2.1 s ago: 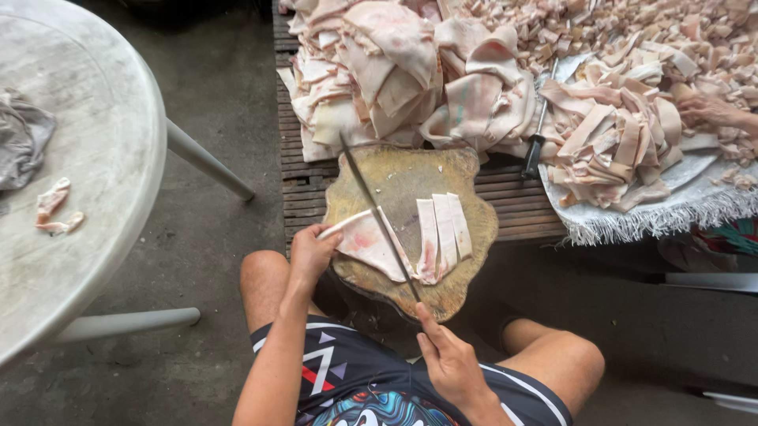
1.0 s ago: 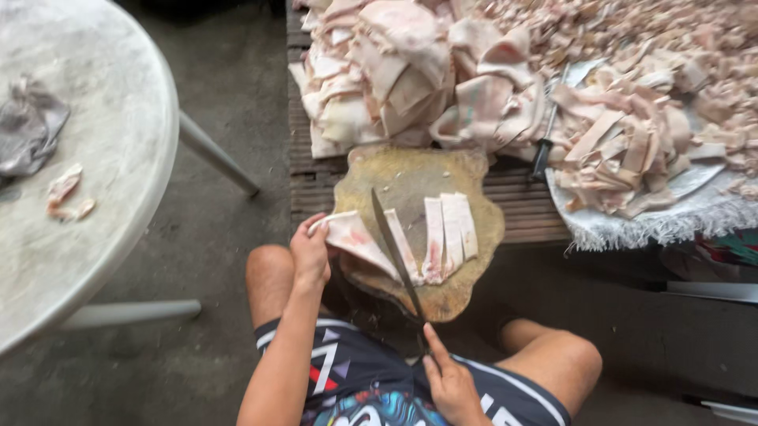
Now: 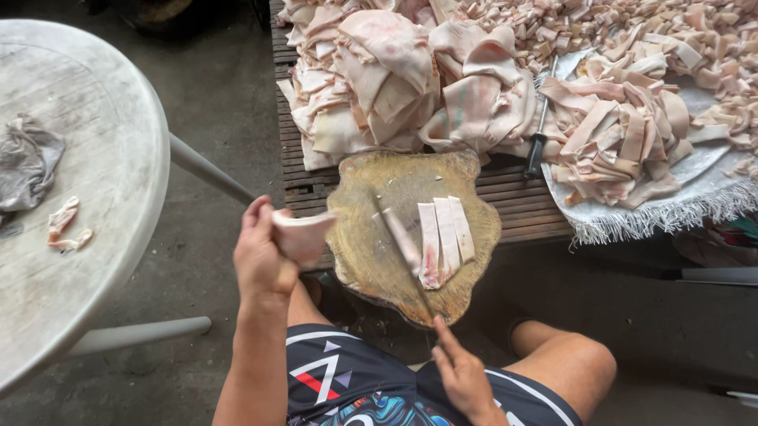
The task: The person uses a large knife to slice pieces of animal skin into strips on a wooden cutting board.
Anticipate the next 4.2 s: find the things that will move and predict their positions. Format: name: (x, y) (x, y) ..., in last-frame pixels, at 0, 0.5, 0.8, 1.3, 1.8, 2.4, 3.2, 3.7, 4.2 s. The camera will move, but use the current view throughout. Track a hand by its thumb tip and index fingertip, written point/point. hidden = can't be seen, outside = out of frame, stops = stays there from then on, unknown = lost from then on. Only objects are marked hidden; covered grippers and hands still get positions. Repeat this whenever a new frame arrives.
large knife: (406, 260) (430, 243) (403, 241) (503, 202) (436, 212) (409, 248) (385, 229) (384, 236) (368, 260)
triangular piece of skin: (303, 234) (410, 257) (401, 268) (395, 259) (389, 260) (381, 276) (385, 263) (377, 260) (389, 261)
left hand: (260, 210)/(265, 200) (396, 279)/(380, 259) (376, 291)/(374, 294) (369, 294)/(371, 293) (369, 281)/(370, 277) (367, 279)/(369, 276) (367, 283)/(369, 279) (365, 283)/(367, 280) (362, 276)/(364, 270)
right hand: (435, 347)/(439, 310) (454, 330)/(458, 296) (436, 343)/(439, 307) (475, 374)/(506, 351) (460, 325)/(468, 285) (434, 327)/(439, 295) (429, 360)/(435, 322) (419, 342)/(421, 307) (405, 344)/(401, 310)

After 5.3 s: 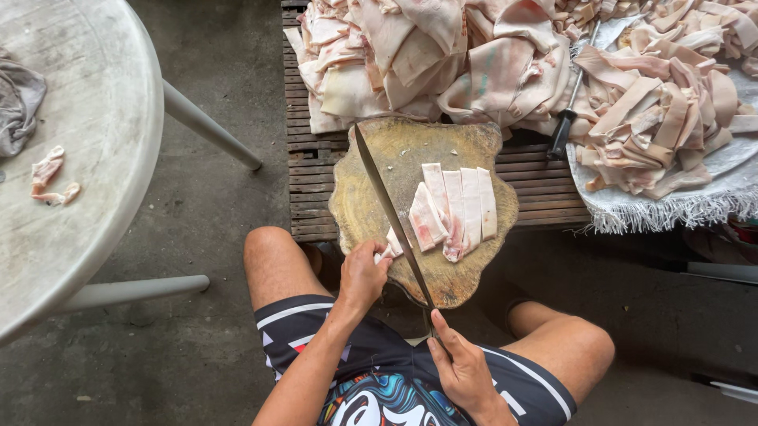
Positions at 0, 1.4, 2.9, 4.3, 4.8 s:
large knife: (396, 225) (427, 232) (390, 202) (498, 217) (538, 225)
triangular piece of skin: (391, 246) (394, 230) (382, 246) (386, 186) (388, 220)
left hand: (391, 256)/(383, 249) (392, 237)/(389, 230) (373, 268)/(367, 266) (401, 179)/(368, 154) (396, 222)/(390, 215)
right hand: (429, 339)/(433, 304) (446, 340)/(453, 303) (438, 338)/(444, 305) (483, 321)/(503, 288) (509, 317)/(534, 290)

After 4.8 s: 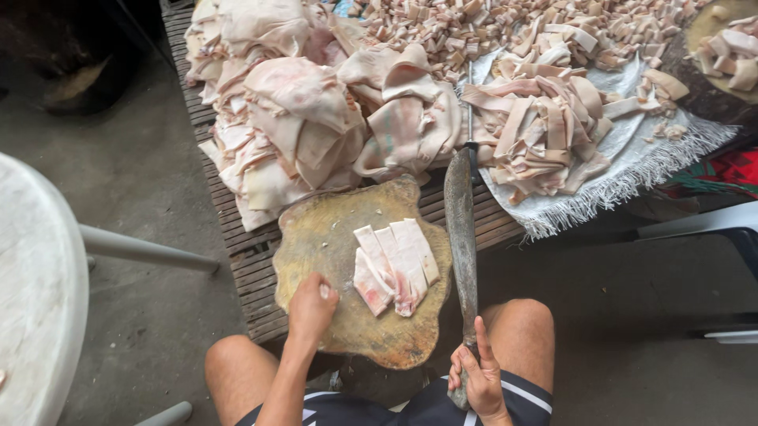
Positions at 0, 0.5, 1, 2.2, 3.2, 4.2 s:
large knife: (463, 254) (521, 238) (489, 230) (474, 168) (438, 217) (430, 271)
bunch of skin strips: (394, 265) (394, 265) (386, 252) hidden hidden hidden
white sheet of skin: hidden hidden hidden (403, 76) (371, 277) (364, 292)
left hand: (333, 291)/(325, 286) (456, 155)/(442, 138) (424, 262)/(382, 231) (402, 98)/(387, 82) (334, 277)/(340, 273) (367, 257)/(367, 255)
right hand: (464, 354)/(479, 319) (490, 332)/(518, 304) (471, 327)/(493, 296) (473, 253)/(489, 225) (469, 313)/(475, 272) (459, 370)/(462, 328)

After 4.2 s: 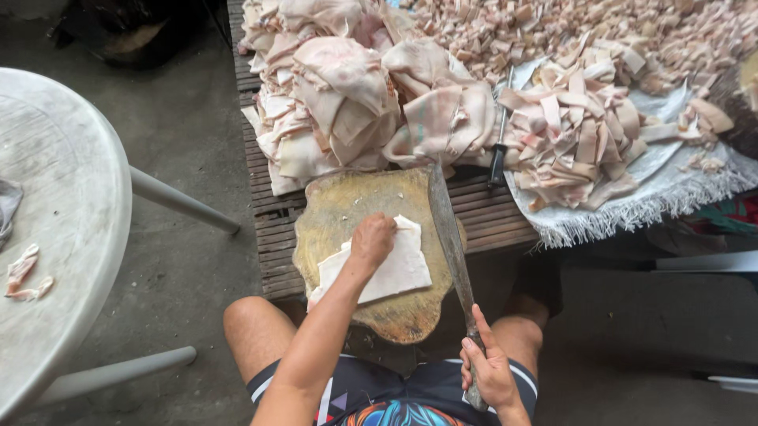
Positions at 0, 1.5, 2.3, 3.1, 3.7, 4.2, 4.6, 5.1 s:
large knife: (452, 254) (431, 275) (417, 286) (372, 296) (395, 262) (405, 246) (402, 242) (428, 245)
white sheet of skin: (385, 266) (387, 274) (374, 265) (383, 256) (361, 267) (376, 255) (377, 261) (375, 267)
small pink meat scrap: (391, 226) (385, 229) (372, 219) (343, 207) outside outside stops
left hand: (394, 233)/(394, 231) (381, 239)/(378, 228) (372, 222)/(356, 226) (353, 206)/(341, 216) outside (354, 272)/(325, 263) (344, 264)/(348, 256) (345, 274)/(344, 264)
right hand: (466, 350)/(475, 313) (453, 364)/(456, 325) (447, 368)/(445, 322) (389, 337)/(388, 302) (423, 330)/(421, 290) (423, 335)/(428, 300) (430, 325)/(429, 294) (447, 337)/(446, 312)

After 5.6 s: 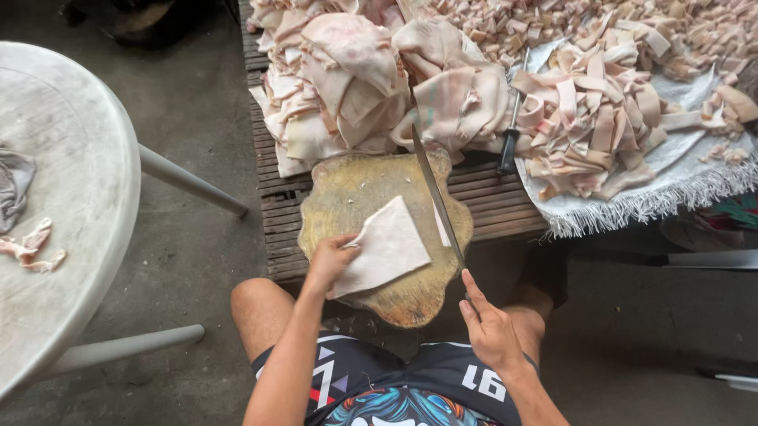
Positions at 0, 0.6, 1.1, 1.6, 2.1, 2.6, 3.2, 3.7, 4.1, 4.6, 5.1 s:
large knife: (441, 207) (467, 170) (426, 241) (407, 241) (464, 186) (408, 225) (391, 243) (373, 264) (395, 262) (397, 265) (417, 249)
white sheet of skin: (383, 248) (388, 246) (377, 272) (389, 255) (383, 261) (379, 267) (374, 268) (369, 274) (370, 249) (356, 270) (374, 261)
left hand: (356, 254)/(355, 241) (363, 257)/(363, 246) (361, 258)/(359, 246) (375, 251)/(374, 240) (361, 259)/(362, 253) (365, 254)/(366, 246) (361, 268)/(362, 260) (375, 291)/(361, 276) (373, 264)/(368, 259) (352, 277)/(348, 269) (377, 256)/(376, 261)
right hand: (464, 308)/(469, 277) (479, 346)/(506, 326) (453, 318)/(454, 283) (442, 325)/(439, 293) (467, 375)/(479, 347) (449, 339)/(451, 302) (435, 335)/(433, 297) (408, 343)/(408, 312) (435, 345)/(435, 310) (438, 349)/(439, 313) (445, 340)/(450, 302)

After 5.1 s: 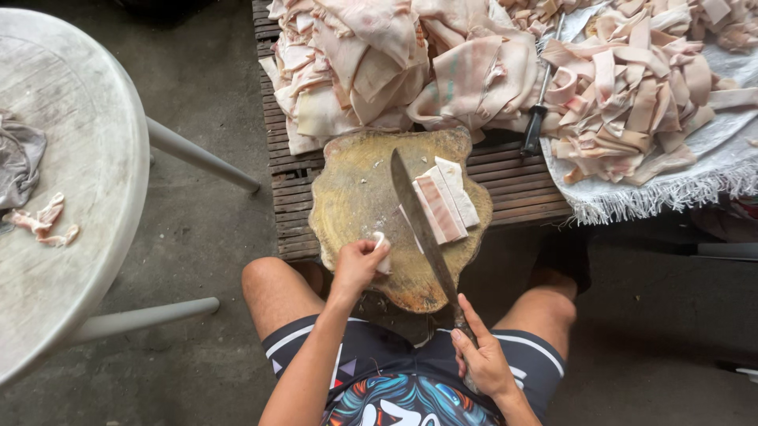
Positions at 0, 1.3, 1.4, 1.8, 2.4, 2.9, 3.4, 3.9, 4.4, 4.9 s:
large knife: (426, 239) (547, 145) (554, 143) (544, 140) (588, 139) (602, 148) (587, 151) (549, 196) (502, 236) (463, 231)
bunch of white skin strips: (442, 204) (441, 160) (441, 155) (450, 145) (567, 54) hidden hidden hidden hidden hidden
green-stamped sheet of skin: (474, 80) (474, 80) (474, 80) (474, 80) (474, 80) (463, 93) (482, 56) (447, 214) (438, 238) (415, 201)
left hand: (385, 246)/(384, 250) (413, 205)/(408, 177) (412, 199)/(409, 176) (408, 201)/(409, 171) (498, 132)/(477, 118) (454, 126)/(424, 104) (470, 68)/(476, 59) (403, 272)/(407, 262) (423, 220)/(413, 210) (393, 212)/(392, 210)
right hand: (455, 334)/(461, 295) (525, 236)/(553, 208) (528, 233)/(556, 204) (523, 222)/(547, 196) (545, 223)/(575, 200) (553, 226)/(585, 208) (552, 233)/(580, 208) (536, 303)/(561, 268) (504, 335)/(522, 296) (488, 345)/(497, 301)

